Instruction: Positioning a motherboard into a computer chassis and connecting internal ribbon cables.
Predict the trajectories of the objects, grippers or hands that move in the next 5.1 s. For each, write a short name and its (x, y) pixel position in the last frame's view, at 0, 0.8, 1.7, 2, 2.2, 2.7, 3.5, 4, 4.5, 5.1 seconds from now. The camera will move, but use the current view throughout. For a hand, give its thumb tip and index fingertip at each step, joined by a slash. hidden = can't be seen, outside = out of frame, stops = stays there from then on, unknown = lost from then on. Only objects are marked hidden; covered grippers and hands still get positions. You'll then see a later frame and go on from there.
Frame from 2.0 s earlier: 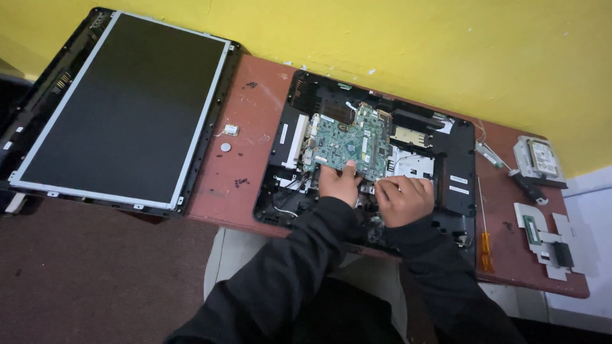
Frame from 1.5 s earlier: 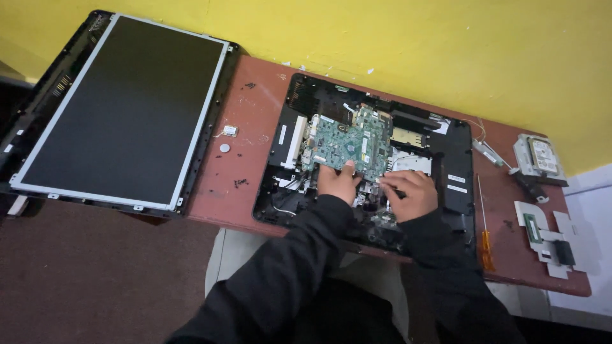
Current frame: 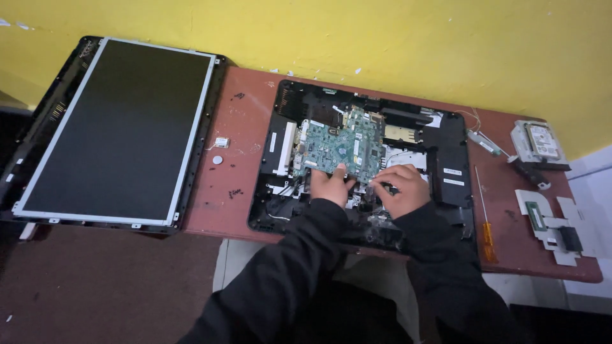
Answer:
green motherboard: (344, 146) (347, 142) (394, 142) (391, 140) (387, 137) (390, 139) (357, 147) stops
left hand: (340, 168)/(326, 159) (344, 165)/(331, 156) (397, 194)/(384, 147) (395, 198)/(378, 148) (391, 203)/(378, 156) (371, 194)/(369, 164) (312, 134)/(311, 135) (306, 151)/(302, 152) (306, 157)/(304, 154) (307, 158)/(304, 155)
right hand: (375, 181)/(375, 182) (393, 169)/(393, 158) (379, 182)/(403, 143) (357, 173)/(377, 145) (344, 175)/(360, 146) (347, 178)/(355, 153) (361, 188)/(369, 160) (398, 175)/(397, 154) (399, 177)/(399, 155) (391, 176)/(395, 156)

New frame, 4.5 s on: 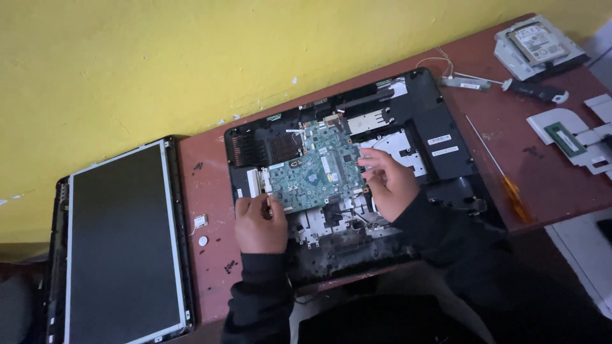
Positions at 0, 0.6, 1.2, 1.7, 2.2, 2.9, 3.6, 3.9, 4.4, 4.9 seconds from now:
green motherboard: (316, 172) (314, 172) (312, 164) (309, 161) stops
left hand: (270, 201)/(267, 198) (271, 201)/(268, 199) (273, 193)/(261, 186) (297, 203)/(277, 188) (292, 211)/(292, 201) (310, 224)/(299, 204) (317, 234)/(301, 205) (316, 232)/(300, 205) (304, 234)/(291, 210) (287, 260)/(272, 233)
right hand: (373, 175)/(362, 152) (364, 179)/(358, 156) (356, 175)/(358, 152) (354, 167)/(352, 146) (354, 165)/(351, 147) (350, 167)/(350, 153) (351, 165)/(355, 140) (351, 165)/(352, 139) (351, 166)/(353, 137) (338, 163)/(342, 136)

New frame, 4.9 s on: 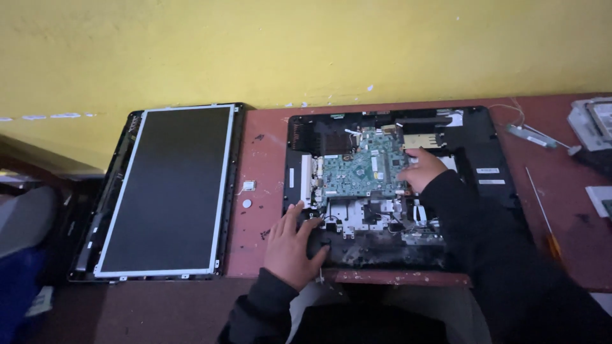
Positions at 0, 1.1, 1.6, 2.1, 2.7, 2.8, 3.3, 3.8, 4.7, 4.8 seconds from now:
left hand: (327, 248)/(319, 220) (318, 191)/(316, 159) (320, 190)/(317, 159) (309, 165)/(309, 160) (313, 170)/(315, 162) (321, 180)/(317, 165) (314, 186)/(310, 179) (311, 184)/(311, 179) (318, 179)/(316, 174) (317, 180)/(316, 174)

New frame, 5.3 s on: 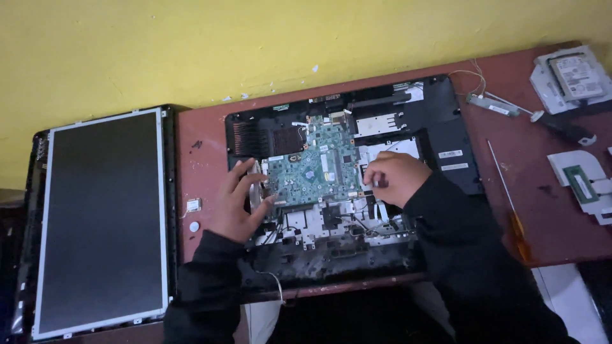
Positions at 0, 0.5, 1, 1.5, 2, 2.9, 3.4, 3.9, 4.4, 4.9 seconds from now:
green motherboard: (314, 167) (320, 166) (327, 165) (326, 167) (322, 169) (317, 170) (312, 176) (313, 181) stops
left hand: (271, 197)/(268, 180) (342, 218)/(343, 174) (346, 203)/(346, 164) (346, 206)/(346, 167) (345, 209)/(344, 169) (345, 206)/(340, 166) (301, 157)/(285, 137) (302, 146)/(289, 132) (303, 157)/(287, 130) (294, 236)/(280, 177)
right hand: (375, 187)/(370, 185) (376, 200)/(379, 198) (376, 199)/(370, 192) (376, 198)/(373, 196) (377, 186)/(371, 179) (364, 180)/(361, 146) (358, 173)/(350, 149) (358, 172)/(353, 154) stops

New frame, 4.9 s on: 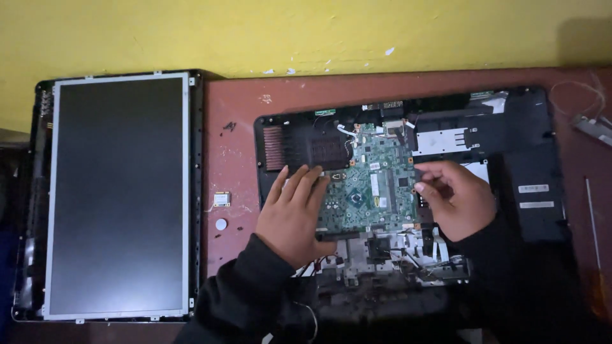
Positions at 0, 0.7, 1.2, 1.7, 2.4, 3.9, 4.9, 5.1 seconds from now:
left hand: (331, 247)/(327, 179) (330, 209)/(323, 181) (330, 233)/(318, 173) (335, 230)/(322, 174) (310, 241)/(291, 165) (299, 208)/(292, 169) (307, 209)/(290, 174) (308, 209)/(294, 173)
right hand: (420, 183)/(420, 167) (415, 191)/(416, 164) (418, 237)/(413, 162) (415, 231)/(414, 165) (416, 229)/(415, 165) (409, 239)/(406, 171) (405, 237)/(417, 182) (406, 236)/(418, 180)

